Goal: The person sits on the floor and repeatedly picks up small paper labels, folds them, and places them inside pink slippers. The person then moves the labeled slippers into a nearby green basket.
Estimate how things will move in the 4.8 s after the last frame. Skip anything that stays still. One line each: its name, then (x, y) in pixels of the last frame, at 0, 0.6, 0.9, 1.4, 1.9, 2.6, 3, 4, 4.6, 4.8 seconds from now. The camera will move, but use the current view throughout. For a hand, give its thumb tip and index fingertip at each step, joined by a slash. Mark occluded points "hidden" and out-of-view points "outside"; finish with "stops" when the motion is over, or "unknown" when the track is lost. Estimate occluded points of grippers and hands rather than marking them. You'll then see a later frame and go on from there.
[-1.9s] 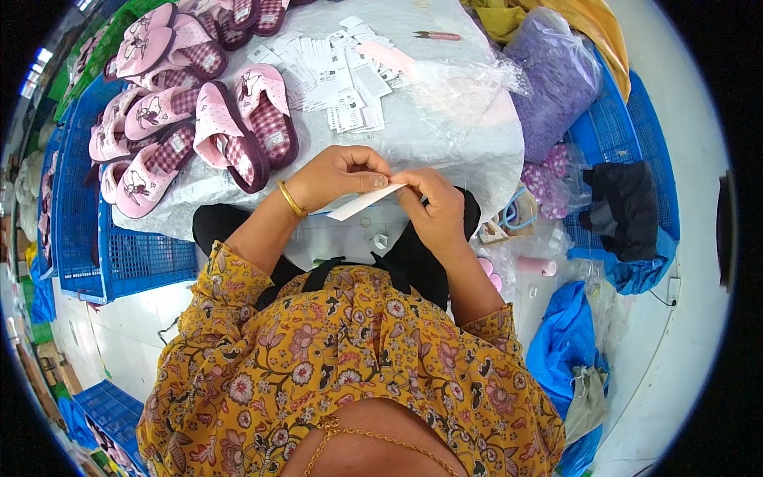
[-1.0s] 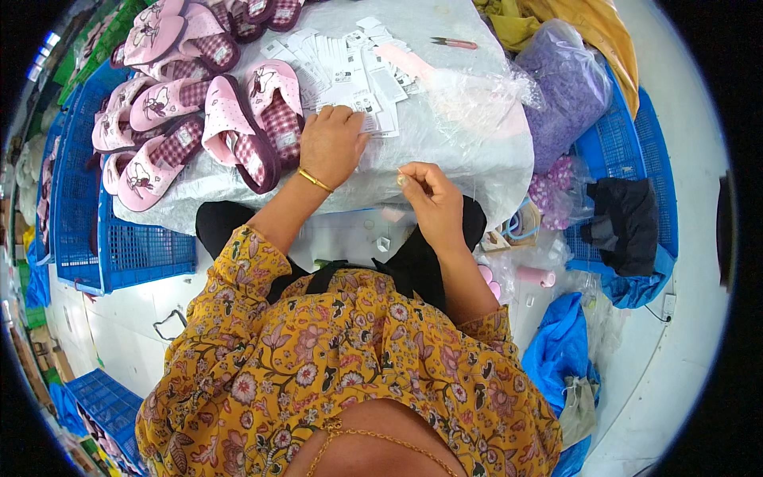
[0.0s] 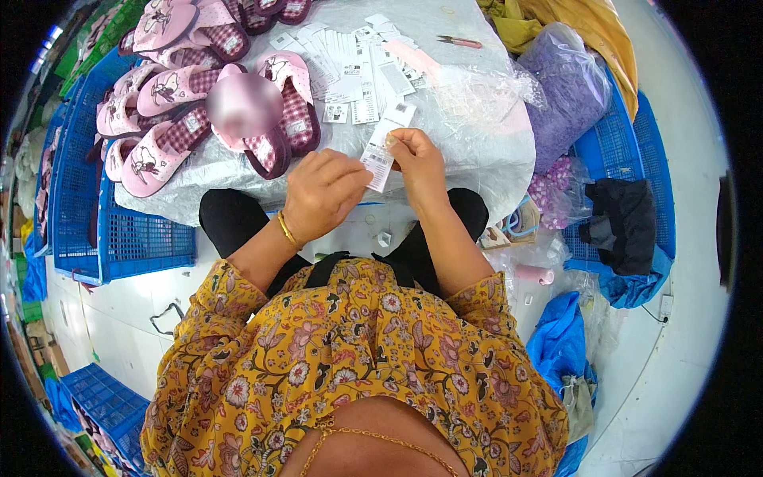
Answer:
long white barcode price tag: (386, 145) (374, 161) (369, 177) (369, 194) (368, 175) (377, 189) (369, 210) (375, 235) hidden hidden
left hand: (359, 182)/(366, 167) (365, 168)/(369, 161) (370, 178)/(373, 168) (372, 171)/(373, 169) (368, 167)/(365, 166) (372, 183)/(370, 185) (381, 168)/(376, 170) (361, 165)/(365, 157) (358, 186)/(365, 172) (360, 184)/(367, 173)
right hand: (388, 140)/(387, 139) (402, 160)/(407, 153) (387, 173)/(390, 165) (396, 168)/(400, 161) (388, 176)/(397, 157) (380, 193)/(383, 183) (390, 185)/(392, 182) (371, 226)/(372, 221) (354, 251)/(355, 248) (355, 251)/(355, 249)

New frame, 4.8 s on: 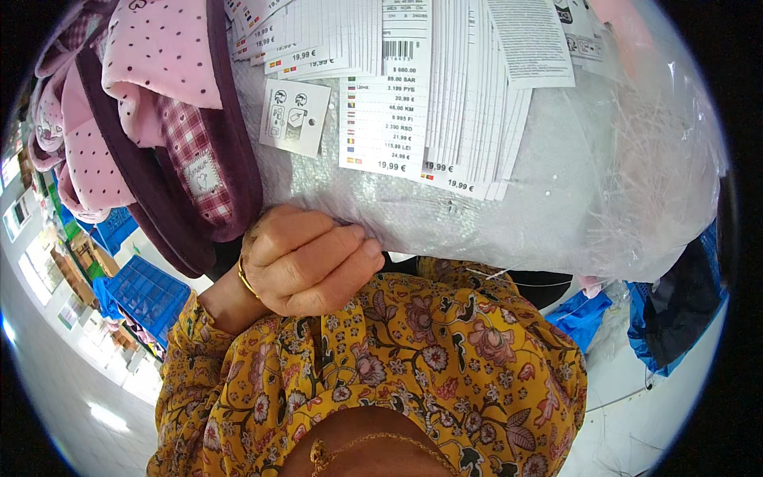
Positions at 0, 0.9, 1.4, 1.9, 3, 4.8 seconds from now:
long white barcode price tag: hidden hidden (398, 212) (341, 377) hidden outside
left hand: (364, 245)/(372, 251) (364, 213)/(369, 220) (369, 238)/(370, 236) (247, 332)/(279, 242) (370, 94)/(329, 17) (399, 46)/outside
right hand: (397, 165)/(399, 162) (404, 171)/(401, 168) (416, 221)/(411, 207) (403, 416)/(388, 379) unknown

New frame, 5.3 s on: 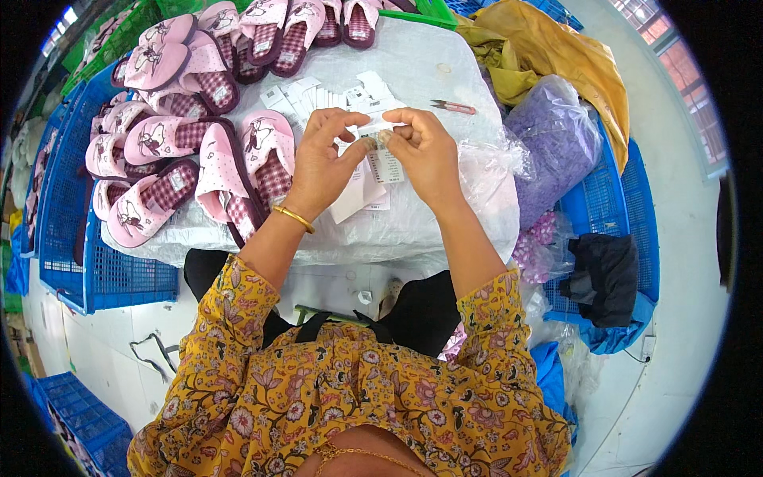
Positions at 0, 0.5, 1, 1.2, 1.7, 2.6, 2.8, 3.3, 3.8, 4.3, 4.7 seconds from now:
long white barcode price tag: (383, 155) (375, 148) (383, 149) (382, 155) (381, 157) (427, 241) (427, 243) (418, 269) (376, 290) (399, 277) (397, 278)
white fine-print label: hidden hidden hidden hidden hidden (390, 154) (389, 151) (397, 108) (408, 151) (414, 163) (363, 237)
left hand: (369, 147)/(367, 123) (362, 149)/(362, 143) (364, 170)/(367, 163) (356, 189)/(367, 181) (347, 159)/(361, 155) (372, 155)/(382, 138) (372, 148)/(377, 134) (376, 129)/(371, 124) (392, 175)/(391, 163) (398, 189)/(401, 178) (385, 211)/(390, 221)
right hand: (386, 137)/(389, 120) (382, 147)/(388, 127) (402, 129)/(398, 122) (466, 118)/(461, 111) (503, 175)/(494, 173) (457, 239)/(453, 234) (458, 243)/(453, 238) (429, 221)/(429, 212) (403, 211)/(411, 191) (405, 211)/(410, 197) (402, 235)/(407, 225)

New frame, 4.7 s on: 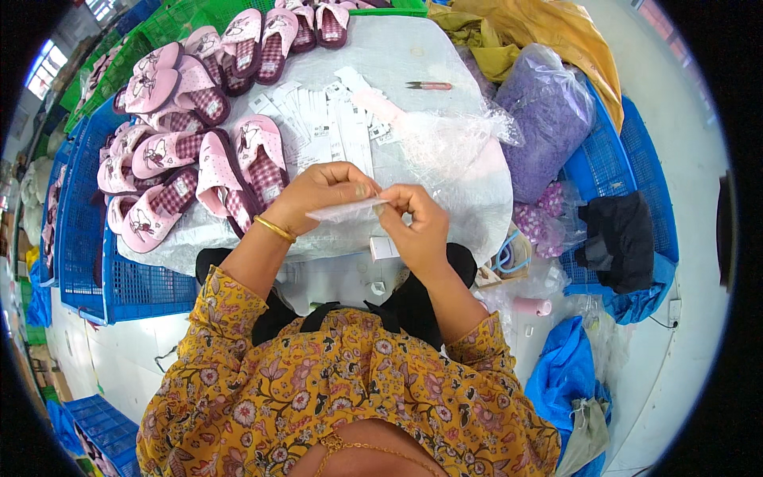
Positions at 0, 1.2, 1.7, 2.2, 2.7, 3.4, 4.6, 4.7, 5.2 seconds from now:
long white barcode price tag: (384, 248) (376, 245) (376, 248) (386, 257) (386, 261) (355, 252) (291, 260) (290, 261) (296, 258)
small square white label: hidden (350, 83) (357, 86) (361, 130) (370, 172) hidden hidden hidden hidden
pink slipper with plaid insole: (261, 160) (261, 160) (261, 160) (261, 160) (261, 160) (261, 160) (252, 150) (250, 145) (263, 149)
left hand: (363, 184)/(370, 194) (347, 77)/(336, 75) (344, 81)/(341, 80) (355, 131)/(355, 126) (358, 178)/(361, 167) (341, 198)/(338, 192) (108, 409)/(83, 405) (132, 341)/(116, 336) (249, 174)/(257, 160)
right hand: (384, 206)/(386, 195) (371, 199)/(370, 194) (373, 198)/(372, 192) (380, 166)/(385, 155) (372, 178)/(376, 167) (357, 208)/(361, 194) (263, 148)/(268, 146) (265, 144)/(270, 142) (296, 151)/(299, 149)

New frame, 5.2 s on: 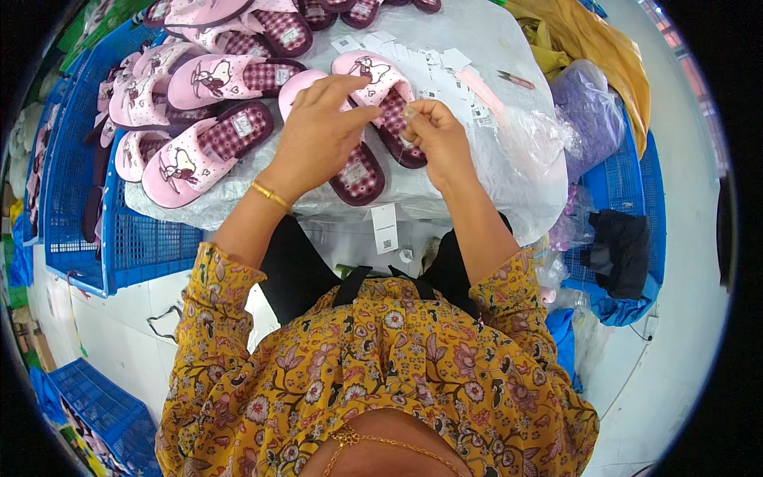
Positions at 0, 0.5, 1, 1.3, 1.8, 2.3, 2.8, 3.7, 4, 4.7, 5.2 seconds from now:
left hand: (356, 125)/(374, 112) (364, 115)/(364, 112) (360, 119)/(371, 114) (361, 119)/(373, 114) (366, 120)/(372, 113) (366, 99)/(366, 95) (345, 121)/(347, 114) (345, 139)/(355, 121) (343, 136)/(354, 121) (331, 119)/(340, 110) (341, 118)/(341, 113)
right hand: (407, 112)/(406, 109) (389, 136)/(398, 120) (384, 142)/(393, 126) (384, 140)/(392, 123) (382, 134)/(393, 118) (384, 111)/(383, 103) (376, 122)/(375, 111) (365, 134)/(362, 122) (361, 133)/(360, 123) (396, 203)/(403, 192) (385, 212)/(385, 211)

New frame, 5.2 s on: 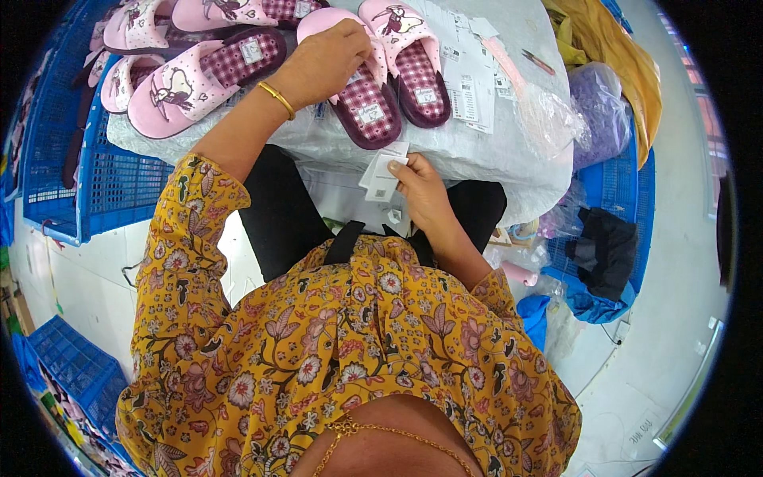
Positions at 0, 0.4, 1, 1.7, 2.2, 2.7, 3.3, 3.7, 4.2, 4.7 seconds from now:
long white barcode price tag: (385, 172) (439, 95) (420, 98) (416, 96) (420, 92) (420, 88) (420, 91) (415, 92) (414, 87) (424, 108)
left hand: (360, 59)/(360, 55) (366, 63)/(365, 58) (374, 78)/(373, 75) (386, 91)/(383, 88) (400, 89)/(402, 84) (407, 97)/(407, 94) (405, 95)/(399, 98) (399, 97)/(394, 94) (398, 88)/(392, 92) (395, 84)/(396, 78)
right hand: (390, 165)/(389, 164) (444, 108)/(451, 101) (420, 122)/(425, 104) (418, 107)/(423, 107) (421, 99)/(425, 92) (423, 101)/(427, 95) (419, 107)/(424, 102) (411, 106)/(415, 100) (406, 105)/(409, 102) (434, 91)/(439, 86)

